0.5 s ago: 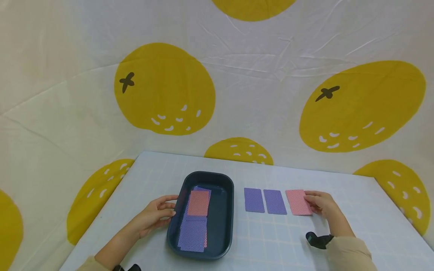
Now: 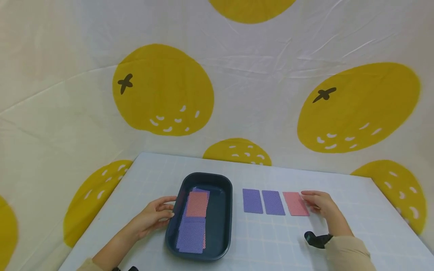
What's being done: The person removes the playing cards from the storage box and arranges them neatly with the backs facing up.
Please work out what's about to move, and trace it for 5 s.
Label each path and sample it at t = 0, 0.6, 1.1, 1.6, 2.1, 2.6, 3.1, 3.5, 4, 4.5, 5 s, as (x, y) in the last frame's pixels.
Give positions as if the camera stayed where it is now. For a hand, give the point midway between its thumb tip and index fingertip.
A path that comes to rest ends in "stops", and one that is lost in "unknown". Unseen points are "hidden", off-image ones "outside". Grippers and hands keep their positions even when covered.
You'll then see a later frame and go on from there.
right hand: (304, 197) (289, 187) (268, 182) (246, 177) (229, 175) (212, 178) (201, 185) (199, 195) (196, 200) (196, 204) (197, 204)

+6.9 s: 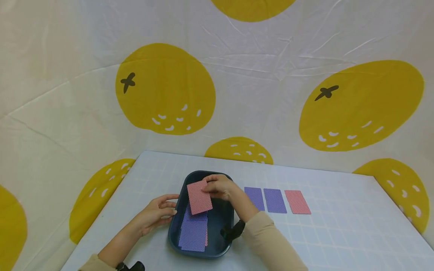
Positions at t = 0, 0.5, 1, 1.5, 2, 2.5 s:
red-backed playing card: (199, 197) (205, 193) (218, 190) (232, 188) (247, 188) (266, 187)
right hand: (200, 187) (207, 183) (219, 181) (235, 179) (251, 179) (271, 178)

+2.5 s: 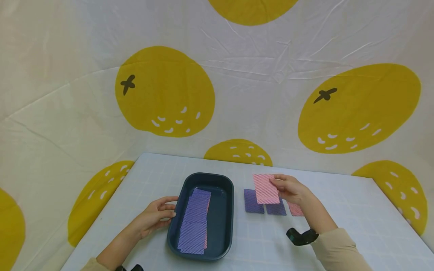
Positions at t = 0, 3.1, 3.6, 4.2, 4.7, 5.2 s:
red-backed playing card: (266, 189) hidden (319, 204) stops

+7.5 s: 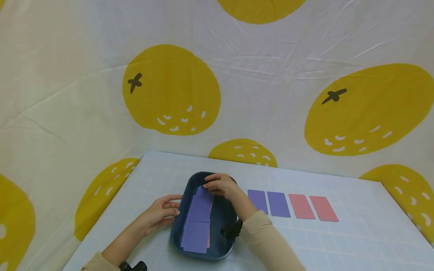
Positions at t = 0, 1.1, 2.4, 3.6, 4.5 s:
blue-backed playing card: (201, 207) (200, 206) (205, 197) (224, 195) (250, 211)
right hand: (203, 185) (198, 205) (204, 192) (223, 187) (250, 202)

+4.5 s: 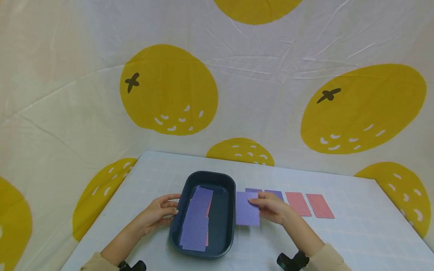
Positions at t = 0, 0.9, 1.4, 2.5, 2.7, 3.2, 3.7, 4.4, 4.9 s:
blue-backed playing card: (248, 209) (258, 228) stops
right hand: (248, 200) (259, 222) (261, 223) (258, 211) (251, 202) (221, 195) (200, 202) (193, 221) (194, 223)

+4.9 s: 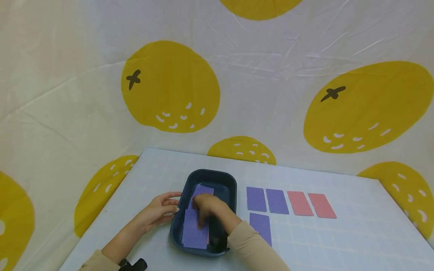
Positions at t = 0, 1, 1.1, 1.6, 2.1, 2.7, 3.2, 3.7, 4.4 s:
blue-backed playing card: (196, 227) (198, 203) (198, 201) (206, 197) (217, 195) (238, 197) (254, 201) (270, 211) (283, 223)
right hand: (195, 221) (199, 195) (200, 193) (208, 189) (221, 187) (241, 188) (257, 192) (272, 201) (286, 214)

